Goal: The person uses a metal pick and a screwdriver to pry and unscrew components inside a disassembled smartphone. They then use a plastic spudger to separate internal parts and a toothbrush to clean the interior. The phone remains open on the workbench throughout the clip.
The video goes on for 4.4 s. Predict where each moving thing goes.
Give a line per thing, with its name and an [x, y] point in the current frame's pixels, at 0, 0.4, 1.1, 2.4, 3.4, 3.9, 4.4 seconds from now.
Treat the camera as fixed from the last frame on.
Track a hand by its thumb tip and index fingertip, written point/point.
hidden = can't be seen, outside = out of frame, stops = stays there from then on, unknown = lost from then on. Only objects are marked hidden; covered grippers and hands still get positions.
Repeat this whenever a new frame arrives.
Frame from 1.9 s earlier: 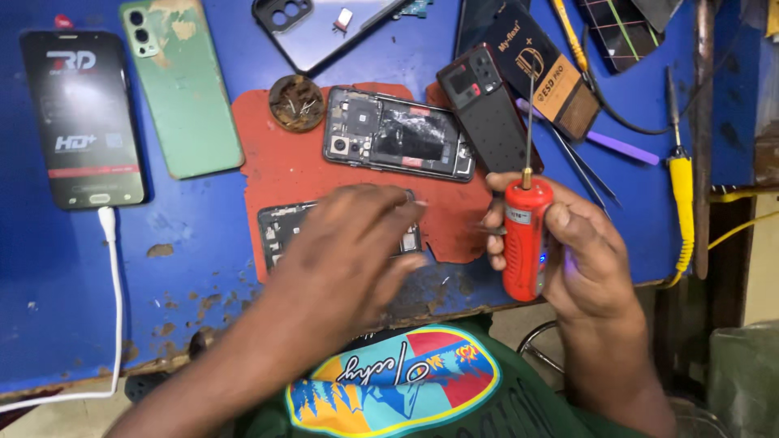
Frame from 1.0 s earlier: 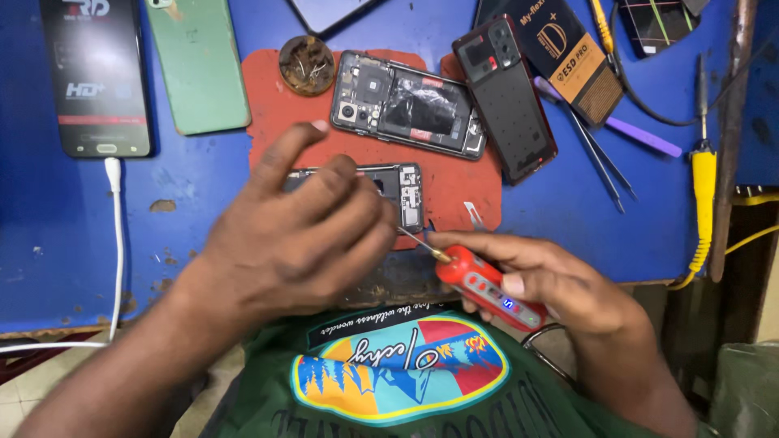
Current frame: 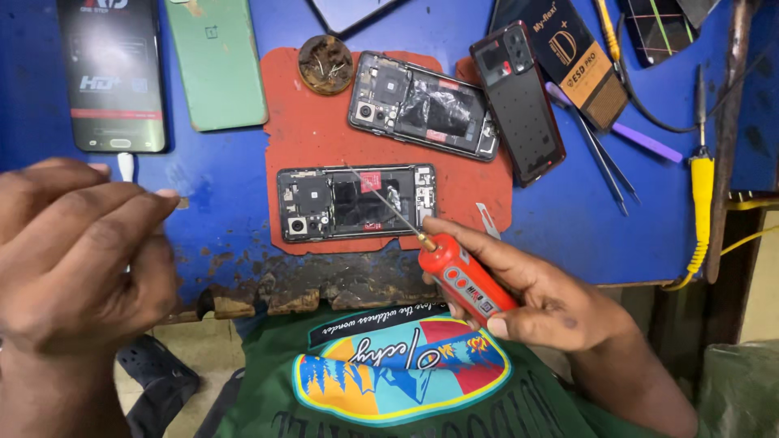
red electric rotary tool with thin metal rod: [460, 274] [459, 257] [500, 251] [494, 251] [516, 245] [507, 246] [471, 249]
opened black smartphone with red battery tabs: [357, 202] [357, 202] [338, 207] [352, 208] stops
left hand: [131, 218]/[147, 208] [127, 199]/[125, 190] [301, 260]/[263, 171] [298, 256]/[268, 169] [358, 269]/[346, 190] [415, 253]/[429, 210] [208, 222]/[213, 187]
right hand: [495, 329]/[438, 229] [484, 309]/[437, 205] [505, 265]/[495, 221] [493, 263]/[489, 218] [508, 268]/[502, 215] [528, 267]/[494, 215] [460, 270]/[462, 217]

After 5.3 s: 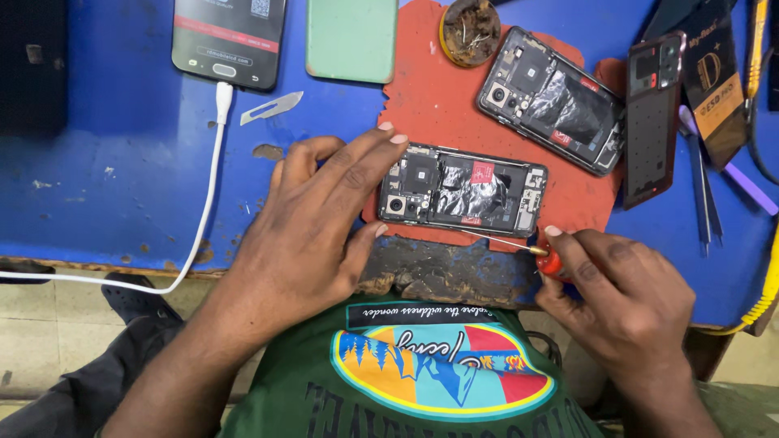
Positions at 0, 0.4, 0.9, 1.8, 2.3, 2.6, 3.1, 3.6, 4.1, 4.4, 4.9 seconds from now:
red electric rotary tool with thin metal rod: [549, 260] [534, 259] [528, 262] [520, 260] [505, 260] [502, 260] [505, 261] [490, 261] [482, 264] [478, 279] [486, 287]
left hand: [376, 234]/[395, 135] [378, 232]/[395, 134] [376, 231]/[393, 134] [374, 232]/[392, 137] [373, 232]/[393, 139] [374, 233]/[394, 141] [374, 234]/[392, 139] [373, 234]/[393, 138] [383, 243]/[396, 135] [385, 248]/[391, 144] [379, 250]/[380, 160]
right hand: [554, 269]/[556, 231] [545, 267]/[543, 227] [540, 264]/[535, 228] [532, 265]/[527, 225] [517, 264]/[511, 224] [515, 264]/[508, 222] [516, 265]/[508, 226] [503, 268]/[496, 227] [495, 272]/[486, 231] [488, 286]/[485, 245] [486, 299]/[491, 253]

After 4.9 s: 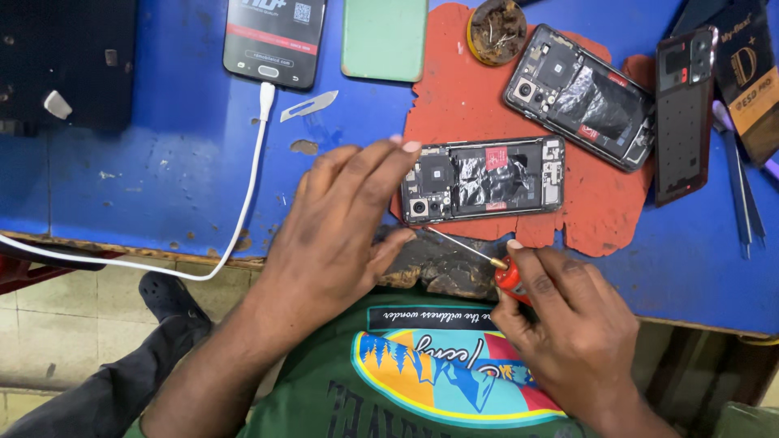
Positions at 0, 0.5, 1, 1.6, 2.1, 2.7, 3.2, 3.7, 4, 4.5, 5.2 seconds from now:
red electric rotary tool with thin metal rod: [509, 277] [494, 281] [509, 291] [530, 310] [527, 306] [517, 297] [508, 292] [589, 267] [569, 213] [629, 260] [608, 291]
opened black smartphone with red battery tabs: [483, 180] [484, 181] [496, 190] [516, 165] [520, 164] [521, 166] [521, 168] [518, 173] [501, 176] [497, 183] [493, 188]
left hand: [404, 238]/[408, 146] [401, 236]/[411, 140] [430, 261]/[433, 177] [472, 255]/[464, 191] [472, 254]/[466, 192] [473, 256]/[468, 197] [474, 257]/[466, 198] [454, 252]/[442, 197] [443, 268]/[458, 225] [441, 225]/[500, 142] [446, 224]/[482, 134]
right hand: [509, 290]/[515, 243] [494, 292]/[502, 243] [500, 308]/[515, 257] [524, 327]/[541, 280] [521, 322]/[541, 272] [510, 316]/[531, 266] [501, 312]/[520, 259] [589, 255]/[583, 217] [566, 198]/[552, 160] [595, 264]/[632, 217] [608, 296]/[620, 265]

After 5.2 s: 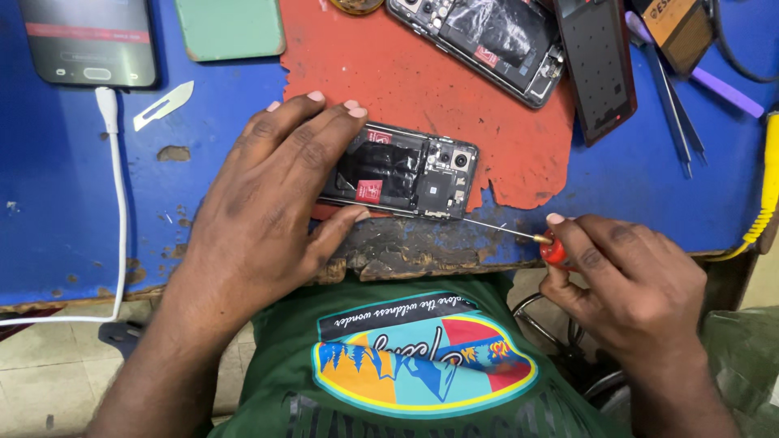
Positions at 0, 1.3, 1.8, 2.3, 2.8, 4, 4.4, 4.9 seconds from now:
red electric rotary tool with thin metal rod: [554, 251] [549, 251] [537, 252] [531, 251] [526, 252] [504, 251] [495, 250] [481, 251]
right hand: [558, 254]/[560, 221] [560, 258]/[555, 221] [542, 258]/[545, 224] [536, 262]/[536, 221] [529, 263]/[528, 219] [505, 264]/[506, 218] [501, 262]/[501, 216] [492, 259]/[485, 214]

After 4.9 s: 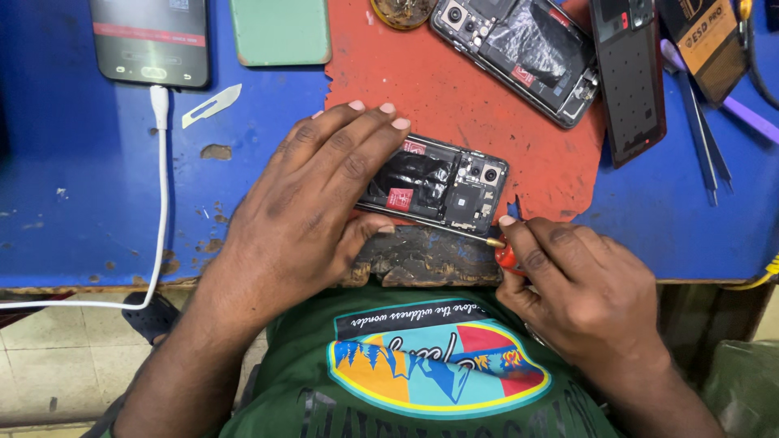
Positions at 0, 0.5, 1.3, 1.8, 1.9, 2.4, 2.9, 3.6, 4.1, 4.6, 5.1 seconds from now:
red electric rotary tool with thin metal rod: [506, 257] [495, 256] [467, 256] [444, 256] [441, 254] [447, 297] [586, 263] [573, 265] [486, 288] [494, 298] [486, 299]
opened black smartphone with red battery tabs: [422, 180] [426, 176] [421, 177] [422, 176] [423, 175] [422, 183] [422, 183] [426, 193] [446, 151] stops
left hand: [389, 226]/[399, 121] [364, 237]/[378, 120] [303, 223]/[302, 137] [292, 224]/[301, 136] [291, 226]/[301, 136] [347, 306]/[335, 281] [254, 268]/[230, 279] [366, 249]/[354, 165] [391, 251]/[367, 173] [395, 246]/[367, 171] [398, 246]/[371, 171]
right hand: [516, 266]/[513, 222] [504, 266]/[500, 217] [479, 266]/[474, 220] [455, 266]/[451, 218] [450, 267]/[447, 218] [453, 301]/[443, 255] [552, 268]/[580, 227] [543, 268]/[569, 220] [487, 306]/[492, 254] [489, 319]/[499, 261] [479, 322]/[491, 262]

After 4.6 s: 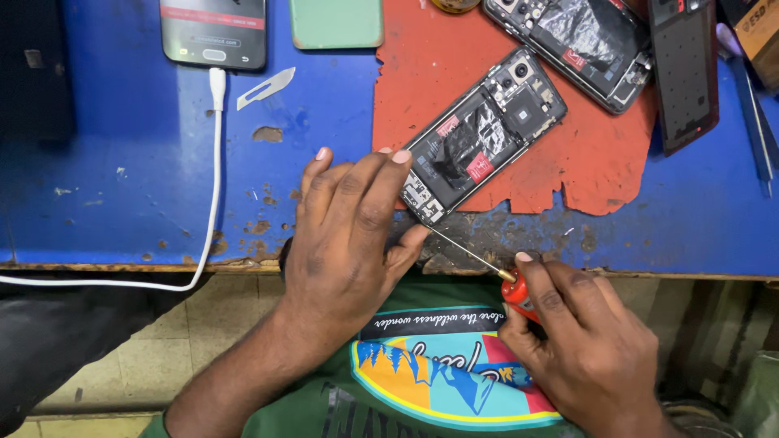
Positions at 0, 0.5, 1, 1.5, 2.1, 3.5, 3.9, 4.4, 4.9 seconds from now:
red electric rotary tool with thin metal rod: [517, 292] [510, 292] [495, 283] [485, 262] [503, 187] [539, 78] [519, 92] [491, 111] [504, 100]
opened black smartphone with red battery tabs: [478, 136] [479, 135] [476, 139] [463, 148] [464, 153] [464, 159] [465, 167] stops
left hand: [420, 234]/[401, 154] [423, 234]/[406, 154] [424, 238]/[398, 154] [404, 237]/[381, 191] [402, 246]/[390, 212] [397, 238]/[387, 217] stops
right hand: [511, 313]/[525, 254] [501, 315]/[517, 255] [487, 305]/[500, 240] [489, 284]/[494, 220] [521, 199]/[505, 143] [570, 97]/[504, 60] [554, 123]/[482, 70] [523, 123]/[459, 90] [534, 119]/[465, 76]

